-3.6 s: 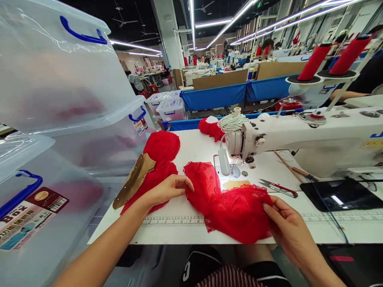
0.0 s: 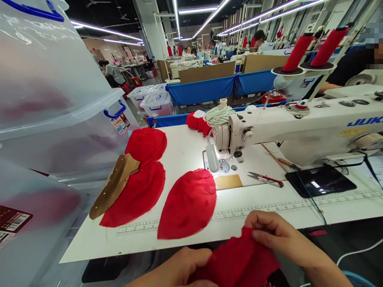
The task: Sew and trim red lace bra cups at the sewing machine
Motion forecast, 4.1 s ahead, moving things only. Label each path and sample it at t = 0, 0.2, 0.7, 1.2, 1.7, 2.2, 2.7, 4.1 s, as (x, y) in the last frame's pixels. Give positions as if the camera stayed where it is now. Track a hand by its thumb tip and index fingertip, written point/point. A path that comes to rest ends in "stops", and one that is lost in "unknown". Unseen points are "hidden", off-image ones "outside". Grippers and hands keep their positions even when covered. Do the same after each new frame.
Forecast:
red lace bra cup piece: (189, 204) (189, 204) (189, 204) (189, 204) (189, 204) (189, 204) (182, 203) (182, 208)
red lace bra cup piece: (241, 261) (227, 245) (229, 219) (247, 204) stops
stack of red fabric cup panels: (136, 194) (136, 194) (138, 193) (168, 214) (179, 220) (199, 244) (215, 230) (211, 226)
red fabric cup panel: hidden hidden hidden hidden hidden (126, 185) (143, 181) (143, 181)
right hand: (248, 230)/(248, 236) (248, 207)/(246, 209) (248, 199)/(243, 186) (198, 202)/(199, 194) (208, 197)/(203, 191) (213, 232)/(201, 214) (208, 199)/(200, 187) (212, 209)/(204, 180)

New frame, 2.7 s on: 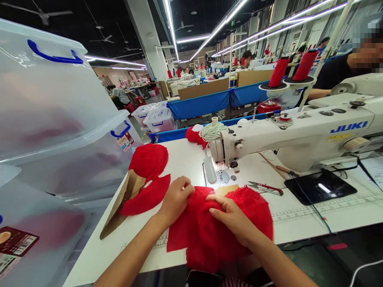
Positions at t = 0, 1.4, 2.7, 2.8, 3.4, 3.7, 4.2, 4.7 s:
red lace bra cup piece: (251, 211) (251, 211) (243, 222) (244, 222) (243, 222) (239, 210) (243, 216) (250, 212)
stack of red fabric cup panels: (214, 239) (214, 240) (286, 246) (290, 255) (285, 252) (261, 249) (237, 275) (248, 259)
left hand: (186, 191)/(192, 194) (185, 201)/(181, 200) (176, 201)/(178, 198) (178, 200)/(178, 194) (183, 199)/(187, 195) (249, 264)/(250, 239) (243, 243)/(235, 221) (246, 236)/(241, 259)
right hand: (209, 210)/(201, 199) (214, 221)/(205, 191) (265, 201)/(267, 196) (269, 201)/(266, 197) (264, 199)/(264, 199) (260, 218)/(249, 211) (255, 215)/(251, 208) (275, 249)/(273, 245)

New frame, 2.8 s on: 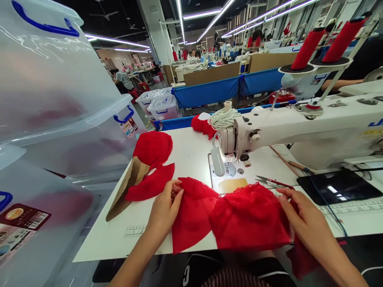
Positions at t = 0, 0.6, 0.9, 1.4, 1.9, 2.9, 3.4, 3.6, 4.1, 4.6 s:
red lace bra cup piece: (250, 217) (249, 217) (248, 207) (251, 213) (261, 210) (259, 214) (258, 219) stops
stack of red fabric cup panels: (301, 257) (294, 252) (273, 253) (241, 272) (255, 260) (262, 269) (266, 274) (236, 256) outside outside
red fabric cup panel: (151, 183) (151, 183) (151, 183) (151, 183) (151, 183) (151, 183) (151, 183) (151, 183) (150, 186) (143, 194)
left hand: (182, 190)/(182, 184) (187, 190)/(191, 186) (257, 263)/(258, 237) (249, 240)/(241, 216) (256, 235)/(248, 258) (245, 187)/(248, 192) (255, 285)/outside (213, 236)/(218, 242) (165, 168)/(163, 171) (131, 162)/(143, 182)
right hand: (280, 198)/(275, 193) (274, 195)/(273, 195) (273, 218)/(259, 209) (266, 213)/(260, 204) (287, 251)/(283, 246) (277, 196)/(271, 186) outside/(275, 278) unknown

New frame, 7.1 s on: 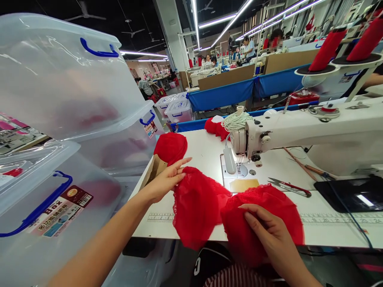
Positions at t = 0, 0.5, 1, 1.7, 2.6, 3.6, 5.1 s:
stack of red fabric cup panels: (245, 235) (240, 244) (222, 239) (221, 250) (187, 273) (185, 225) (142, 241)
left hand: (190, 172)/(192, 159) (185, 211)/(185, 213) (175, 225)/(184, 223) (168, 222)/(174, 226) (167, 218)/(170, 212) (159, 199)/(162, 200) (133, 196)/(142, 196)
right hand: (244, 212)/(237, 211) (242, 228)/(235, 227) (229, 225)/(223, 220) (226, 236)/(216, 230) (187, 256)/(177, 272) (192, 196)/(183, 199) (171, 256)/(173, 263)

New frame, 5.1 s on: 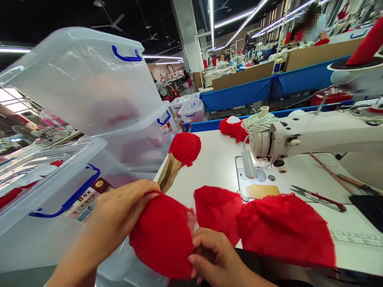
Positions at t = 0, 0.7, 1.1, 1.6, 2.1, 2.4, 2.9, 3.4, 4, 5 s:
red lace bra cup piece: (218, 210) (226, 217) (225, 208) (230, 207) (228, 210) (230, 214) (237, 224) (242, 222) (243, 224) (242, 231)
red lace bra cup piece: (286, 229) (286, 229) (280, 224) (329, 256) (257, 279) hidden hidden hidden hidden hidden
stack of red fabric cup panels: (163, 237) (181, 185) stops
left hand: (156, 193)/(164, 193) (206, 197)/(216, 192) (221, 173)/(219, 179) (203, 191)/(212, 196) (218, 177)/(221, 167) (236, 180)/(232, 184) (239, 200)/(234, 207) (238, 198)/(234, 198) (229, 196)/(229, 200) (247, 208)/(248, 214)
right hand: (189, 257)/(190, 263) (337, 224)/(329, 222) (317, 208)/(316, 214) (349, 245)/(345, 239) (261, 272)/(248, 284) (235, 214)/(225, 216) (251, 198)/(245, 186) (255, 207)/(249, 206) (255, 208)/(252, 211) (252, 228)/(244, 210)

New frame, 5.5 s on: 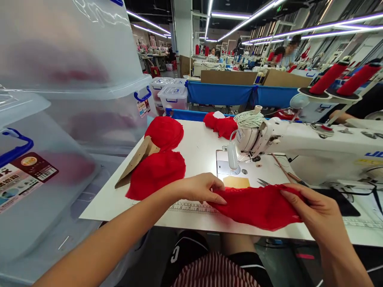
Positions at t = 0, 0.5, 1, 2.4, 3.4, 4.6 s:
red lace bra cup piece: (257, 206) (253, 204) (251, 200) (225, 190) (222, 193) (216, 191)
left hand: (227, 202)/(216, 200) (238, 187)/(229, 197) (227, 192)/(228, 191) (215, 181)/(219, 184) (223, 172)/(220, 174) (219, 190)/(221, 198)
right hand: (281, 192)/(278, 188) (275, 186)/(273, 186) (271, 184)/(270, 188) (251, 193)/(245, 193) (237, 188)/(240, 187) (237, 195)/(232, 190)

